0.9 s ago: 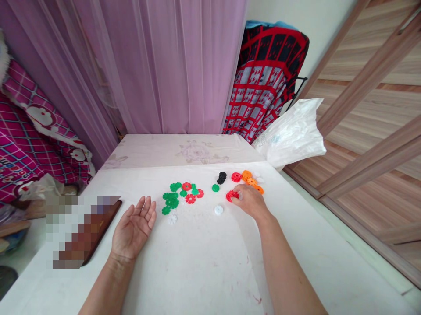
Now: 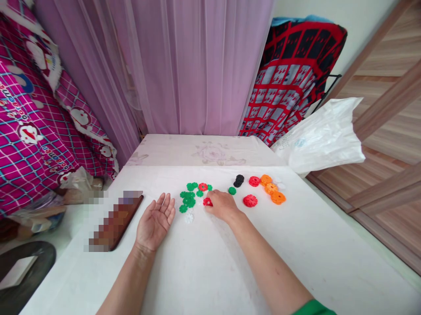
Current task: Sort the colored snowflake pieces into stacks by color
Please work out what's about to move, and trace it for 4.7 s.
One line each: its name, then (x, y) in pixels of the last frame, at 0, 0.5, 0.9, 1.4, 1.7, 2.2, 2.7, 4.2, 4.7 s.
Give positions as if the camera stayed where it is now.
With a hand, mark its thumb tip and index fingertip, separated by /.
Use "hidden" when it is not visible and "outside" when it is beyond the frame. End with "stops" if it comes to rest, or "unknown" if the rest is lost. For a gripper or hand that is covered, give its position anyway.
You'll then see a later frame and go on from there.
red snowflake piece: (208, 202) (248, 189) (252, 196) (251, 198) (249, 199) (249, 199) (249, 199) hidden hidden
red snowflake piece: (215, 195) (215, 195) (215, 195) (215, 195) (215, 195) (215, 195) (215, 196) (250, 199) hidden
red snowflake piece: (203, 186) (203, 186) (203, 186) (203, 186) (203, 186) (203, 186) (203, 186) (203, 187) (215, 182)
right hand: (209, 206)/(209, 201) (248, 193)/(245, 187) (251, 199)/(250, 199) (251, 201)/(250, 201) (250, 203)/(246, 191) (244, 196)/(242, 190) (217, 197)/(215, 190) (204, 190)/(200, 188) (215, 187)/(212, 179)

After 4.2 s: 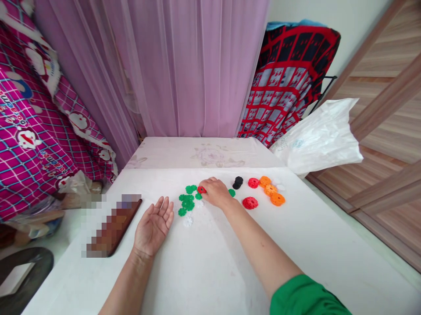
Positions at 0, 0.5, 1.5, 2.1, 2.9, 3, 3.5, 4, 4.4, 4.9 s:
stack of red snowflake pieces: (250, 203) (250, 203) (250, 203) (250, 199) (253, 196) (253, 196) (257, 190) stops
red snowflake piece: (202, 190) (214, 185) (248, 201) (249, 198) (253, 195) (253, 195) (257, 189) stops
right hand: (204, 193)/(200, 190) (214, 189)/(211, 182) (252, 209)/(243, 193) (251, 203)/(246, 199) (254, 209)/(248, 204) (255, 207)/(248, 202) (256, 200)/(250, 199) (257, 203)/(254, 200) stops

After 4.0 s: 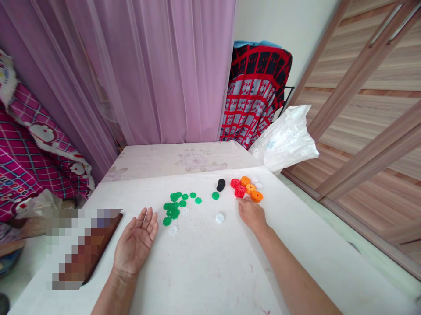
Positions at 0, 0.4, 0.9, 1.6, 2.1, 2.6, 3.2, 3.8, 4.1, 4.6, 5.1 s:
stack of white snowflake pieces: (220, 218) (220, 218) (220, 218) (220, 218) (220, 218) (220, 218) (208, 216) (207, 220) stops
left hand: (139, 221)/(144, 209) (139, 221)/(144, 207) (140, 221)/(145, 210) (139, 221)/(144, 210) (140, 220)/(145, 209) (140, 219)/(146, 211) (139, 220)/(145, 212) (147, 219)/(150, 210) (180, 218)/(173, 206) (164, 211)/(163, 203) (162, 212)/(161, 204)
right hand: (241, 203)/(237, 200) (243, 203)/(240, 200) (243, 202)/(239, 199) (242, 202)/(240, 197) (237, 210)/(233, 209) (223, 220)/(222, 208) (209, 220)/(204, 211) (215, 210)/(212, 209) (220, 206)/(217, 207) (209, 203)/(205, 199) (206, 201)/(204, 197)

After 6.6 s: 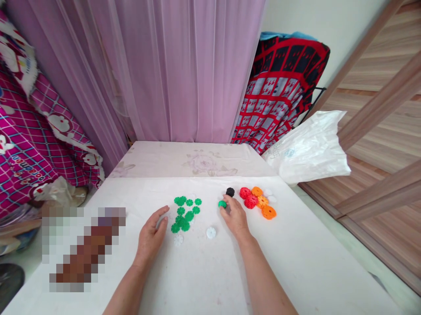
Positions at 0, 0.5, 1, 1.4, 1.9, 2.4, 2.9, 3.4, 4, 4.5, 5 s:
stack of green snowflake pieces: (222, 205) (223, 204) (215, 204) stops
green snowflake piece: (222, 204) (223, 203) (215, 204) (214, 204) (214, 204) (214, 204) hidden hidden hidden hidden hidden
green snowflake piece: (198, 201) (198, 201) (198, 201) (198, 201) (198, 201) (220, 200) (215, 204) (214, 205) hidden hidden hidden
green snowflake piece: (196, 210) (196, 210) (196, 210) (196, 210) (196, 210) (196, 210) (196, 210) (196, 210) (198, 209) (201, 201) (201, 201)
right hand: (223, 207)/(222, 197) (222, 208)/(222, 196) (216, 208)/(214, 198) (214, 206)/(211, 196) (200, 204)/(195, 202) (222, 204)/(219, 201) (217, 207)/(214, 204) (212, 205)/(207, 204) (198, 212)/(195, 210) (206, 197)/(202, 198) (203, 203)/(200, 196)

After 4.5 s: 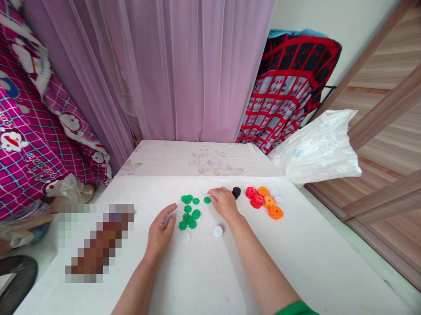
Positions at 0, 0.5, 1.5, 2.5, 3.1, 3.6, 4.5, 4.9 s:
green snowflake piece: (207, 199) (206, 199) (221, 202) hidden hidden hidden hidden hidden
green snowflake piece: (196, 214) (196, 214) (196, 214) (199, 212) (224, 201) (220, 202) hidden hidden
right hand: (212, 196)/(207, 196) (208, 201)/(206, 194) (225, 205)/(221, 194) (200, 216)/(195, 209) (225, 204)/(224, 192) (223, 206)/(220, 194) (202, 216)/(198, 215) (203, 214)/(198, 205)

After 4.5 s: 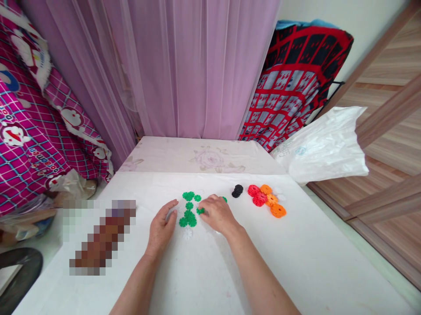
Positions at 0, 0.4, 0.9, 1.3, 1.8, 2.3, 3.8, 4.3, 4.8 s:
green snowflake piece: (201, 211) (202, 209) (223, 199) (223, 199) hidden hidden hidden hidden hidden
green snowflake piece: (197, 198) (197, 198) (197, 198) (197, 198) (197, 198) (197, 197) hidden (222, 200) (222, 200)
green snowflake piece: (189, 197) (189, 197) (189, 197) (189, 197) (189, 197) (189, 197) (189, 197) (187, 195) (222, 187)
right hand: (203, 213)/(199, 212) (204, 211)/(199, 202) (226, 202)/(223, 193) (226, 202)/(223, 191) (203, 198)/(199, 197) (199, 201)/(194, 195) (215, 195)/(212, 194) (190, 201)/(189, 198) (223, 191)/(218, 186)

